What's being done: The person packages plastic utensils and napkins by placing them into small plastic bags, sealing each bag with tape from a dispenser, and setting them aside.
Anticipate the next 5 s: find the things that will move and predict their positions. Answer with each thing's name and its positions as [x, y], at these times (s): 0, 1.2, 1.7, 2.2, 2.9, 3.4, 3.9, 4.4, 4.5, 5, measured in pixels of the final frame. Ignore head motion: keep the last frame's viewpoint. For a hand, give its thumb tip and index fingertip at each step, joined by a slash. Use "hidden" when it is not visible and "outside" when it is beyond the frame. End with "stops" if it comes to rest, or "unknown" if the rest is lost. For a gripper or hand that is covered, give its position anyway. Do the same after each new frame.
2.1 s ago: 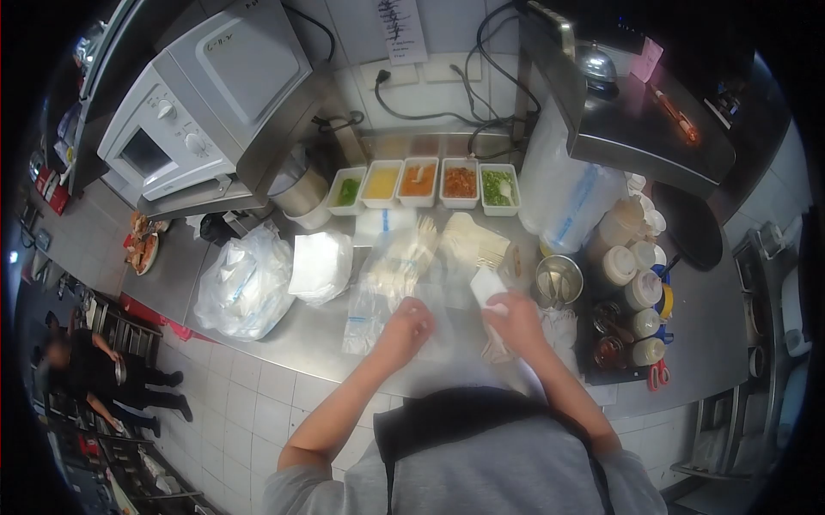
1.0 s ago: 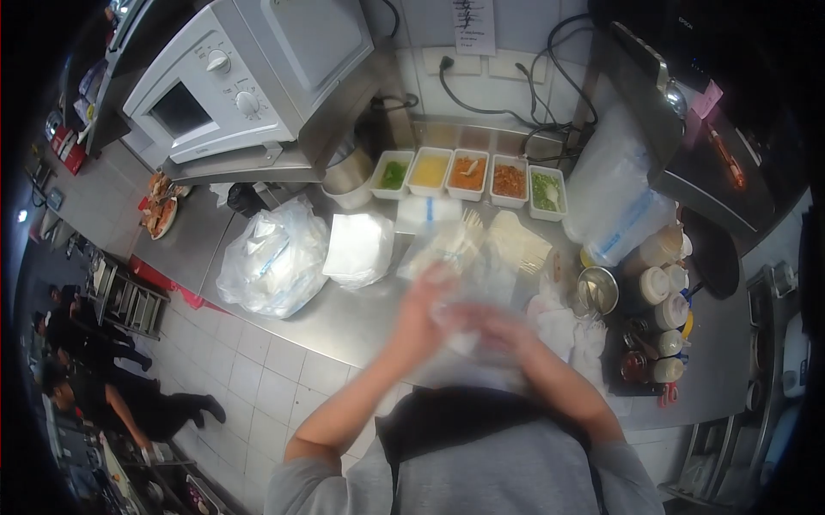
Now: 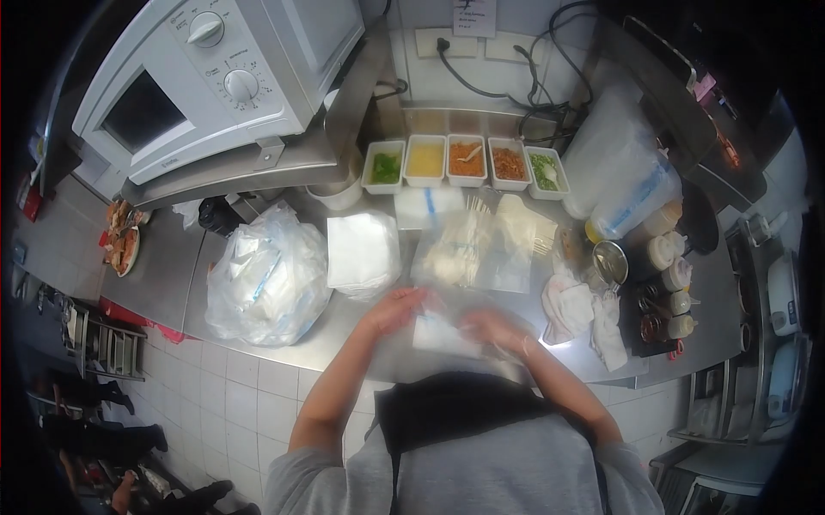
folded white napkin bundle with utensils: [445, 336] [468, 337] [452, 336] [452, 336] [452, 337] [447, 302] [447, 318] [454, 322] [457, 320] [469, 325]
small clear plastic bag with blue stripe: [462, 339] [482, 322] [476, 319] [473, 318] [477, 328] [466, 316] [461, 324] [460, 323] [463, 322] [472, 327]
left hand: [422, 291]/[433, 296] [473, 332]/[473, 299] [432, 251]/[418, 225] [440, 233]/[420, 208] [460, 304]/[468, 279] [405, 337]/[405, 331] [410, 337]/[413, 336] [403, 311]/[402, 305] [413, 316]/[412, 304] [473, 339]/[472, 304]
right hand: [464, 337]/[461, 329] [517, 316]/[515, 300] [524, 261]/[535, 242] [485, 298]/[481, 286] [515, 303]/[517, 298] [530, 341]/[537, 342] [519, 320]/[521, 319] [518, 308]/[519, 305] [519, 309]/[519, 302] [472, 343]/[492, 307]

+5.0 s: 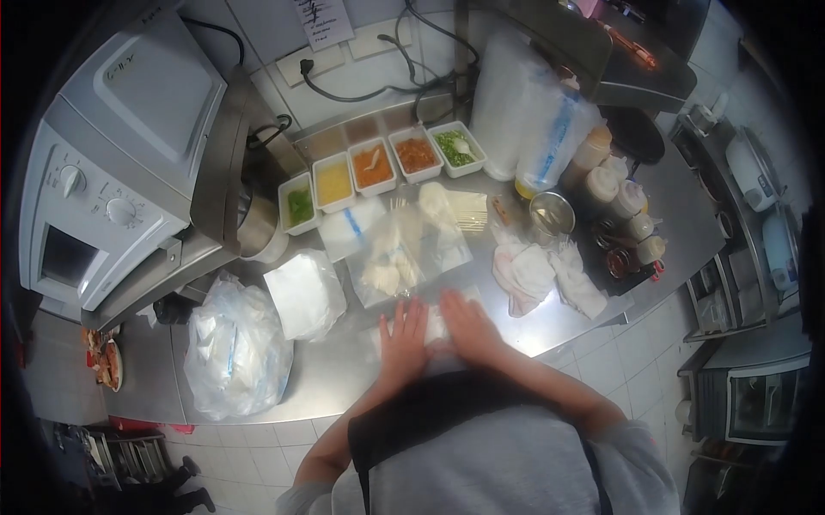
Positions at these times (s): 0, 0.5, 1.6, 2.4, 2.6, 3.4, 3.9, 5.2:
folded white napkin bundle with utensils: [428, 330] [443, 329] [453, 315] [446, 317] [445, 313] [444, 308] [453, 324] [507, 308]
small clear plastic bag with blue stripe: [432, 330] [443, 328] [445, 297] [443, 298] [443, 300] [444, 308] [454, 325] [505, 310]
left hand: [438, 340]/[423, 307] [413, 334]/[425, 318] [440, 304]/[451, 281] [426, 288]/[432, 286] [421, 287]/[426, 287] [421, 298]/[422, 279] [434, 310]/[437, 292] [479, 303]/[479, 272]
right hand: [437, 346]/[444, 303] [468, 295]/[469, 288] [445, 322]/[442, 278] [451, 290]/[447, 277] [454, 277]/[453, 277] [456, 295]/[447, 281] [467, 305]/[477, 303] [516, 292]/[513, 300]

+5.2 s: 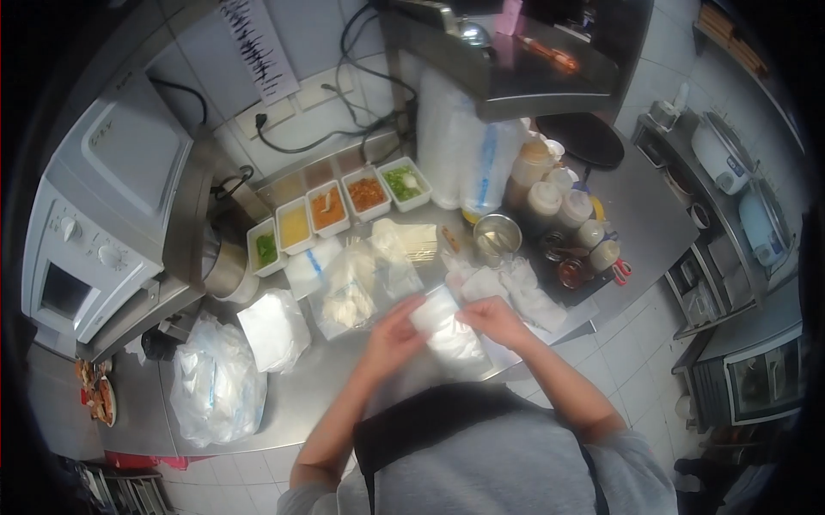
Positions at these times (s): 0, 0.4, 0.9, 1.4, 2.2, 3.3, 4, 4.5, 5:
folded white napkin bundle with utensils: [447, 330] [521, 315] [457, 258] [491, 242] [460, 226] [287, 310] [296, 354] [303, 379] [273, 383]
small clear plastic bag with blue stripe: [449, 332] [523, 318] [442, 262] [471, 251] [457, 225] [287, 310] [293, 355] [296, 381] [273, 383]
left hand: [422, 327]/[419, 299] [499, 334]/[508, 323] [452, 288]/[435, 267] [484, 267]/[469, 249] [463, 264]/[454, 246] [279, 348]/[244, 331] [292, 349]/[291, 348] [298, 372]/[294, 371] [241, 384]/[242, 384]
right hand: [457, 313]/[457, 322] [555, 293]/[551, 291] [613, 230]/[606, 234] [617, 244]/[615, 247] [522, 271]/[503, 239] [305, 310]/[311, 316] [309, 343]/[304, 343] [312, 377]/[307, 366] [333, 381]/[337, 372]

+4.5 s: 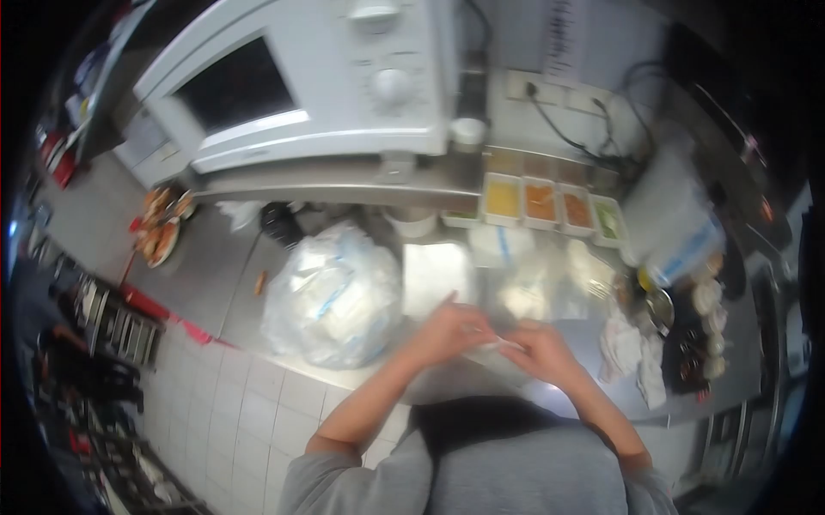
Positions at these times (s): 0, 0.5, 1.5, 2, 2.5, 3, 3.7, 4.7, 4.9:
folded white napkin bundle with utensils: [491, 350] [449, 338] hidden hidden hidden hidden hidden hidden hidden
small clear plastic bag with blue stripe: [491, 350] [452, 339] [332, 280] hidden hidden hidden hidden hidden hidden
small clear plastic bag with blue stripe: [543, 286] [543, 286] [539, 295] [524, 367] [523, 358] [545, 369] stops
cream plastic spoon: hidden hidden hidden hidden hidden hidden [488, 342] [509, 348] [506, 348]
left hand: [489, 342]/[483, 338] [411, 323]/[408, 322] [392, 287]/[377, 263] [504, 372]/[516, 353] [501, 362]/[511, 345] [499, 343]/[501, 318] [496, 325]/[494, 321] [498, 312]/[510, 320] [501, 312]/[514, 320]
right hand: [506, 353]/[503, 340] [515, 365]/[518, 358] [560, 330]/[567, 305] [523, 382]/[510, 370] [558, 250]/[555, 248] [608, 257]/[608, 253] [614, 290]/[616, 290] [599, 321]/[601, 317] [587, 312]/[585, 312]

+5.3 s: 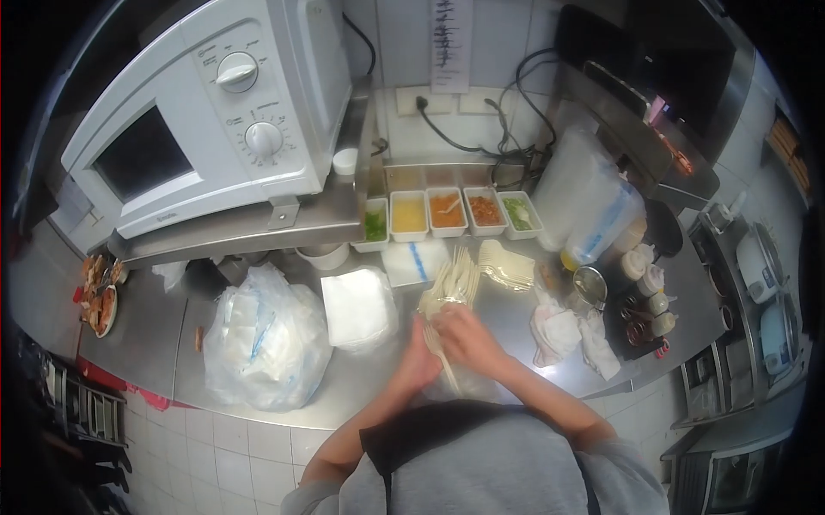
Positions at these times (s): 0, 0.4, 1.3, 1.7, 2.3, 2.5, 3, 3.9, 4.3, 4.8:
cream plastic spoon: [441, 354] [446, 347] [375, 279] [382, 270] [353, 294] [362, 287] [352, 304] [362, 300] [361, 300] [354, 304]
cream plastic fork: [445, 348] [449, 349] [376, 279] [384, 269] [354, 295] [363, 288] [353, 304] [363, 301] [363, 301] [355, 304]
left hand: [416, 317]/[446, 315] [438, 328]/[442, 327] [402, 334]/[399, 314] [401, 332]/[385, 304] [374, 327]/[362, 302] [365, 316]/[345, 290] [339, 303]/[339, 291] [362, 328]/[362, 320] [358, 324]/[361, 319] [355, 328]/[355, 322]
right hand: [444, 342]/[436, 327] [449, 357]/[448, 345] [380, 291]/[378, 279] [389, 278]/[383, 270] [358, 307]/[353, 296] [370, 299]/[366, 300] [362, 311]/[358, 302] [376, 304]/[371, 299] [375, 305]/[371, 300] [367, 309]/[358, 298]

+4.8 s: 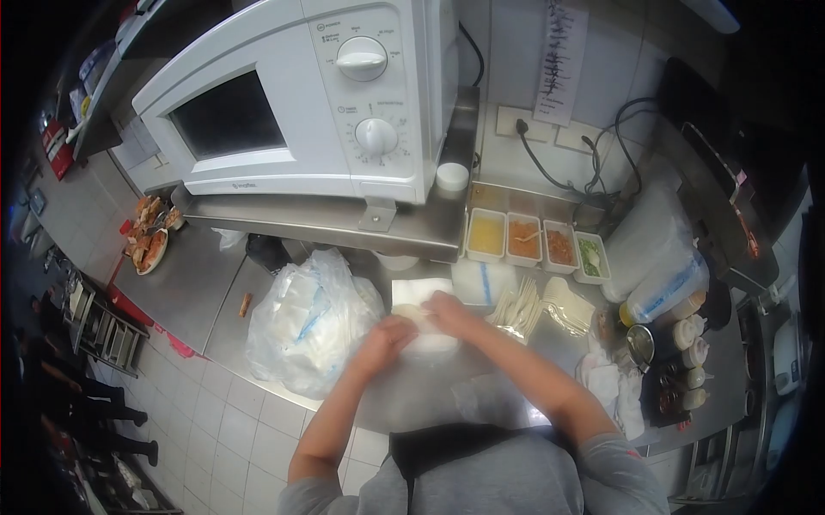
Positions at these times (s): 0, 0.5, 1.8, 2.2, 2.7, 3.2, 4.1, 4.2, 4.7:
small clear plastic bag with blue stripe: [490, 399] [490, 399] [490, 399] [490, 399] [490, 399] [505, 402] [537, 434] [530, 431] [511, 421]
white paper napkin: [421, 304] [422, 291] [413, 303] [446, 324] [643, 384] [631, 380] [567, 398] [560, 404] [546, 412]
left hand: [412, 337]/[414, 331] [405, 277]/[409, 269] [410, 310]/[409, 305] [435, 314]/[437, 311] [582, 404]/[587, 398] [522, 374]/[512, 359] [569, 404]/[558, 402] [563, 395]/[551, 391] [540, 369]/[528, 364]
right hand: [427, 320]/[421, 306] [430, 307]/[419, 295] [431, 310]/[432, 302] [471, 337]/[453, 335] [646, 412]/[638, 393] [630, 401]/[626, 391] [558, 416]/[557, 406] [546, 411]/[547, 401] [523, 401]/[521, 396]

